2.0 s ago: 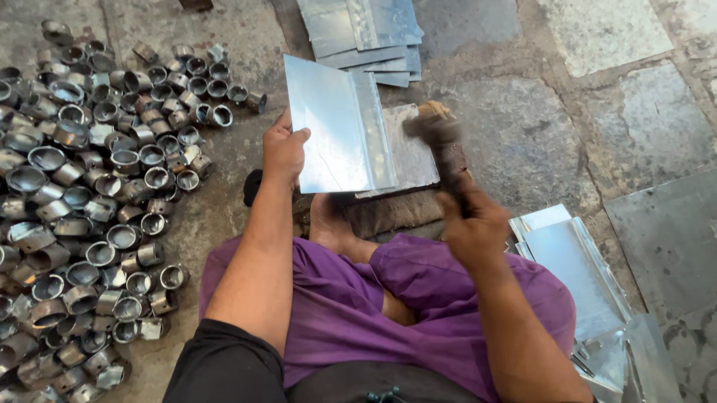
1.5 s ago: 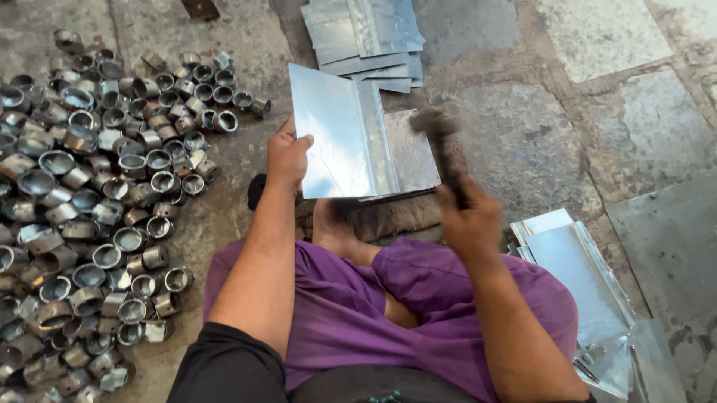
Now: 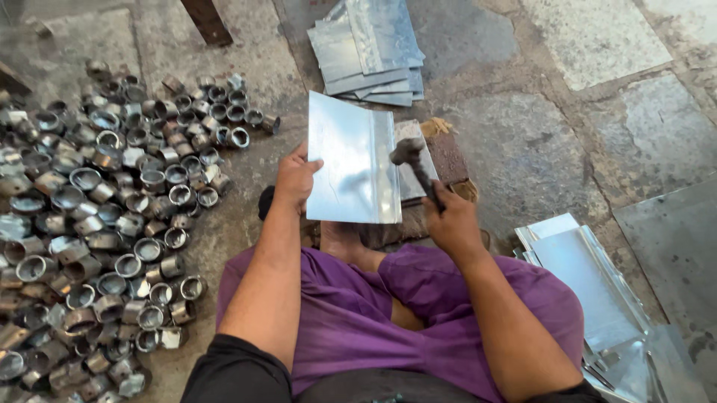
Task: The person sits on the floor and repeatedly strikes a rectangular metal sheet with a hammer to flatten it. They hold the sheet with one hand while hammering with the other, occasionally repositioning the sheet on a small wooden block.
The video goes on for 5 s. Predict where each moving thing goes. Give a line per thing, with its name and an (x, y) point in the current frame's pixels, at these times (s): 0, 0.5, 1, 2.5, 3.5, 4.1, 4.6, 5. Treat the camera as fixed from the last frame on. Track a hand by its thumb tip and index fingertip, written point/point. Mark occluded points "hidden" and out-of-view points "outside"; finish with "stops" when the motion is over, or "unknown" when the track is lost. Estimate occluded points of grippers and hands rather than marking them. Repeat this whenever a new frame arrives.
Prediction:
rectangular metal sheet with creased edge: (353, 161) (352, 165) (352, 171) (353, 181) (353, 182) (354, 186) (356, 182) (382, 172)
dark claw hammer: (420, 172) (416, 175) (426, 176) (433, 170) (442, 161) (442, 155) (440, 161) (471, 163)
left hand: (322, 163)/(322, 139) (321, 166)/(324, 143) (323, 169)/(328, 150) (322, 175)/(329, 154) (321, 176)/(329, 157) (321, 178)/(328, 162) (326, 169)/(332, 167) (329, 168)/(342, 157)
right hand: (428, 195)/(437, 175) (427, 194)/(435, 174) (431, 200)/(442, 178) (434, 195)/(445, 175) (440, 186)/(450, 166) (441, 179)/(445, 164) (437, 182)/(443, 178) (461, 173)/(458, 175)

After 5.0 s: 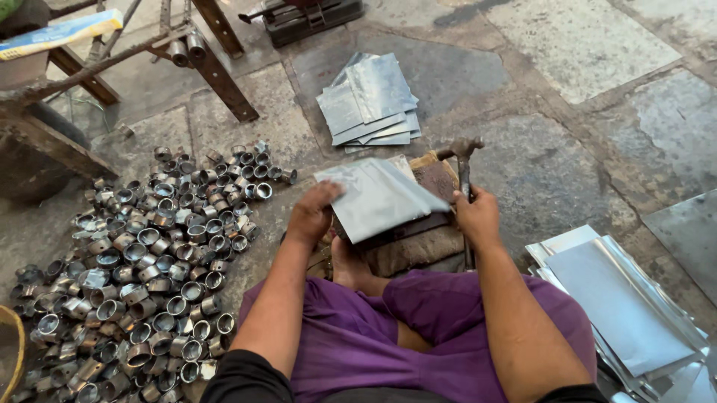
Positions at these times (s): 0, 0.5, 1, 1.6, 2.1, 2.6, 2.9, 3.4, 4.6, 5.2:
rectangular metal sheet with creased edge: (379, 198) (370, 202) (342, 175) (352, 173) (355, 170) (359, 175) (363, 176) (362, 174) (364, 185) (367, 190)
dark claw hammer: (464, 179) (432, 183) (439, 178) (419, 196) (415, 201) (515, 189) (431, 171) (409, 200) (401, 208) (416, 199)
left hand: (330, 200)/(340, 189) (343, 212)/(339, 223) (328, 182)/(310, 184) (339, 181)/(310, 176) (342, 180)/(315, 175) (344, 182)/(321, 177) (344, 183)/(324, 178) (343, 184)/(324, 180) (344, 192)/(326, 188) (346, 197)/(322, 187)
right hand: (455, 190)/(454, 193) (435, 201)/(445, 193) (435, 201)/(447, 184) (424, 224)/(430, 206) (419, 225)/(425, 208) (444, 210)/(457, 185) (433, 199)/(442, 173) (421, 216)/(429, 198) (427, 220)/(435, 210) (427, 215)/(433, 197)

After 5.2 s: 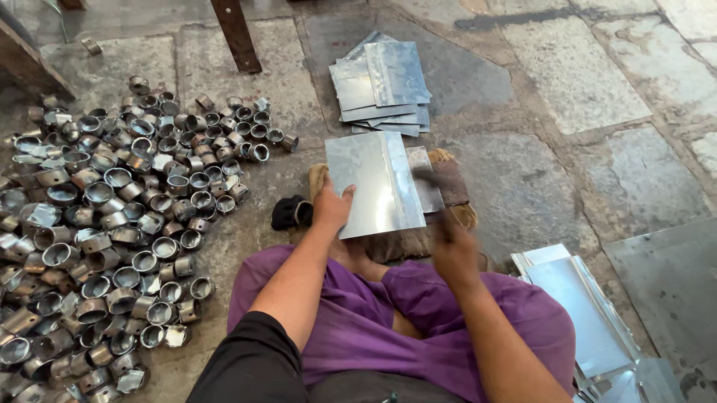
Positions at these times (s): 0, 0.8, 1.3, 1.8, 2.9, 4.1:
rectangular metal sheet with creased edge: (374, 184) (374, 191) (375, 191) (376, 195) (378, 198) (381, 208)
dark claw hammer: (439, 204) (450, 181) (416, 206) (666, 265) (519, 155) (442, 190)
right hand: (448, 222)/(456, 205) (454, 210)/(462, 195) (440, 224)/(446, 219) (584, 241)/(593, 221) (507, 199)/(521, 177) (446, 209)/(455, 192)

